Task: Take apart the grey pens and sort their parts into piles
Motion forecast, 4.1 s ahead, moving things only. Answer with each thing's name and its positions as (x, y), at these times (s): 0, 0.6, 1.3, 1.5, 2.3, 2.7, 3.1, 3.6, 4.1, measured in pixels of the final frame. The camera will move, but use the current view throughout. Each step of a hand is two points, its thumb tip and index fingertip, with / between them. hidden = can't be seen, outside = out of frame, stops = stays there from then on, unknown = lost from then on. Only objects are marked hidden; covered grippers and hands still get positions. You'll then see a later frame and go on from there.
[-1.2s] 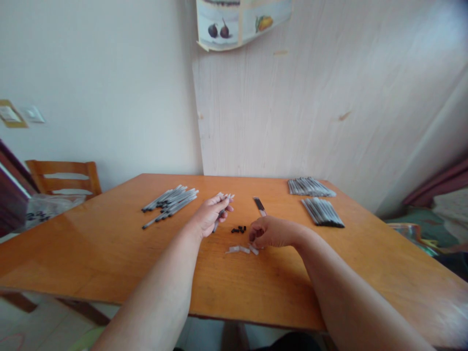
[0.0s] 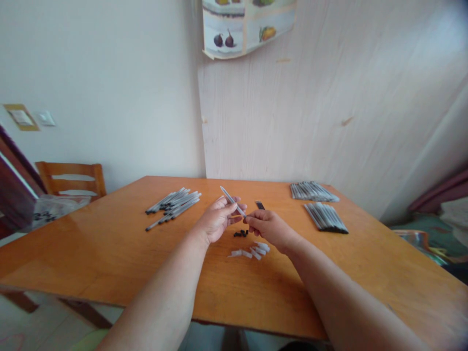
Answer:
grey pen barrel: (233, 201) (230, 202) (230, 203) (231, 203) (231, 204) (231, 204) (230, 204) (227, 204) (222, 204)
black pen tip: (245, 216) (244, 216) (244, 215) (245, 216) (246, 216) (247, 217) (246, 216) (246, 217) (247, 228)
left hand: (237, 205)/(237, 202) (239, 203)/(235, 205) (239, 203)/(236, 205) (239, 203)/(236, 205) (239, 201)/(236, 205) (239, 202)/(236, 205) (238, 202)/(236, 204) (233, 201)/(233, 203) (228, 201)/(229, 202)

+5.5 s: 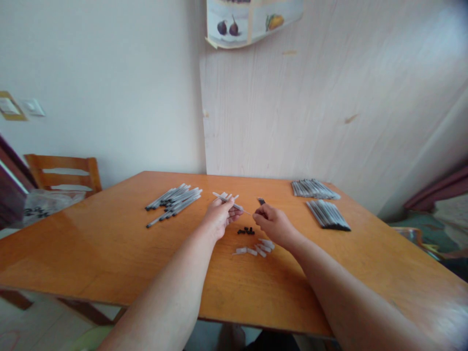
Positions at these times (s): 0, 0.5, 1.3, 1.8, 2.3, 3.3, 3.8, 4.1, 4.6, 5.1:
grey pen barrel: (227, 201) (216, 197) (210, 196) (213, 193) (216, 191) (211, 201) stops
black ink refill: hidden (238, 205) (269, 205) stops
left hand: (235, 198)/(235, 199) (223, 192)/(223, 196) (215, 192)/(215, 197) (221, 201)/(218, 199) (215, 203)/(214, 201) (203, 208)/(206, 205) (206, 207)/(208, 201) (205, 207)/(204, 200) (201, 206)/(201, 200) (184, 204)/(182, 198)
right hand: (256, 217)/(256, 220) (259, 216)/(260, 221) (278, 211)/(279, 216) (273, 214)/(275, 218) (273, 214)/(275, 218) (273, 213)/(275, 218) (273, 212)/(275, 218) (277, 210)/(277, 216) stops

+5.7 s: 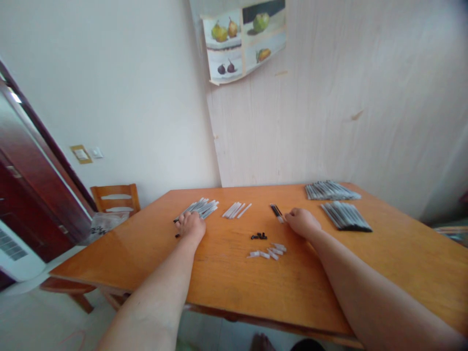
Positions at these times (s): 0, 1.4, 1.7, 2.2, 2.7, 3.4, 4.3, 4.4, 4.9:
grey pen barrel: (186, 218) (252, 207) (248, 205) (247, 206) (247, 207) (246, 207) (230, 203) stops
clear pen cap: hidden (269, 210) (264, 217) (262, 219) (263, 218) (262, 218) (271, 228) (274, 233) (274, 245)
black pen tip: hidden (236, 203) (234, 194) (234, 195) (234, 196) (232, 197) (218, 194) stops
left hand: (200, 219)/(198, 219) (246, 206)/(243, 206) (251, 208)/(253, 206) (251, 205)/(251, 208) (252, 203)/(252, 208) (251, 203)/(250, 208) (236, 200)/(236, 204) stops
right hand: (287, 216)/(290, 222) (270, 209)/(271, 216) (262, 216)/(265, 223) (260, 219)/(262, 226) (262, 218)/(264, 225) (261, 218)/(264, 224) (274, 229)/(276, 232) (279, 234)/(281, 239) (278, 245)/(276, 246)

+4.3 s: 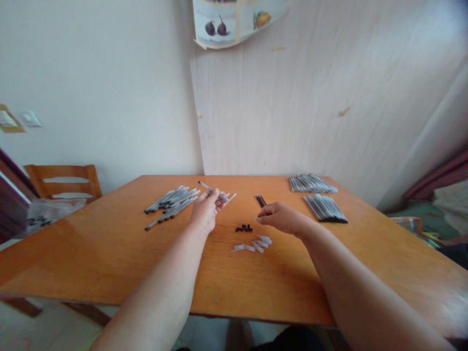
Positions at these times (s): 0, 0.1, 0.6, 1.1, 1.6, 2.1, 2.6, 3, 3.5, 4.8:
grey pen barrel: (214, 192) (214, 193) (216, 193) (220, 195) (234, 200) (242, 193) (233, 196) stops
clear pen cap: (257, 220) (259, 225) (258, 237) (261, 240) hidden hidden hidden hidden hidden hidden
black pen tip: (200, 181) (200, 182) (202, 183) (208, 182) (246, 195) (257, 200) (251, 205) (250, 205) stops
left hand: (220, 190)/(220, 194) (220, 191)/(220, 194) (222, 192)/(223, 195) (226, 194)/(226, 197) (239, 207)/(239, 201) (234, 199)/(224, 186) (239, 197)/(241, 199) stops
right hand: (260, 222)/(262, 225) (264, 226)/(266, 231) (263, 237)/(260, 238) (263, 234)/(264, 235) (256, 200)/(257, 210) (257, 200)/(257, 209) (254, 201)/(250, 213) (251, 203)/(252, 213) (249, 206)/(252, 214) (248, 209)/(252, 213)

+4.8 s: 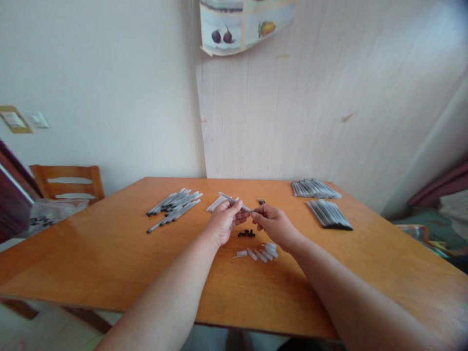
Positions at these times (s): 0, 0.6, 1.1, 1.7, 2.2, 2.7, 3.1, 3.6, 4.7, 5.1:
grey pen barrel: (235, 203) (235, 203) (236, 204) (235, 205) (228, 203) (229, 204) (232, 203) (235, 202) (209, 197) (206, 195)
black pen tip: (252, 213) (252, 213) (252, 214) (253, 215) (256, 228) (256, 233) (256, 233) (256, 233) hidden hidden
black ink refill: hidden hidden hidden hidden hidden hidden hidden (252, 216) (269, 208) (268, 208)
left hand: (243, 202)/(241, 206) (244, 201)/(241, 205) (243, 202)/(241, 207) (242, 202)/(241, 206) (235, 200)/(236, 202) (237, 201)/(238, 202) (241, 203)/(240, 206) (244, 203)/(241, 207) (218, 198)/(217, 202) (217, 200)/(216, 202)
right hand: (252, 214)/(255, 218) (253, 213)/(255, 219) (252, 217)/(255, 217) (255, 219)/(255, 220) (260, 230)/(259, 231) (262, 230)/(256, 231) (259, 222)/(255, 221) (256, 219)/(255, 223) (276, 215)/(280, 218) (277, 213)/(279, 219)

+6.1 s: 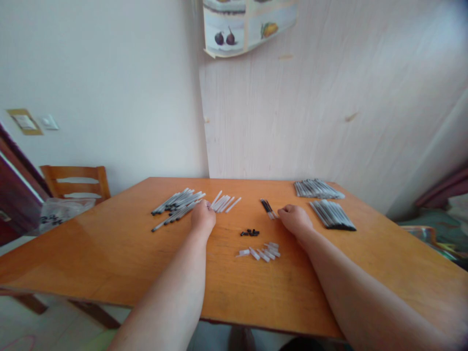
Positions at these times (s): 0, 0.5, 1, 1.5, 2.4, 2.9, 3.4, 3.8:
left hand: (210, 209)/(211, 207) (211, 209)/(211, 207) (207, 209)/(208, 204) (209, 210)/(208, 205) (210, 209)/(208, 204) (199, 207)/(198, 201) (189, 210)/(189, 210) (192, 211)/(191, 213)

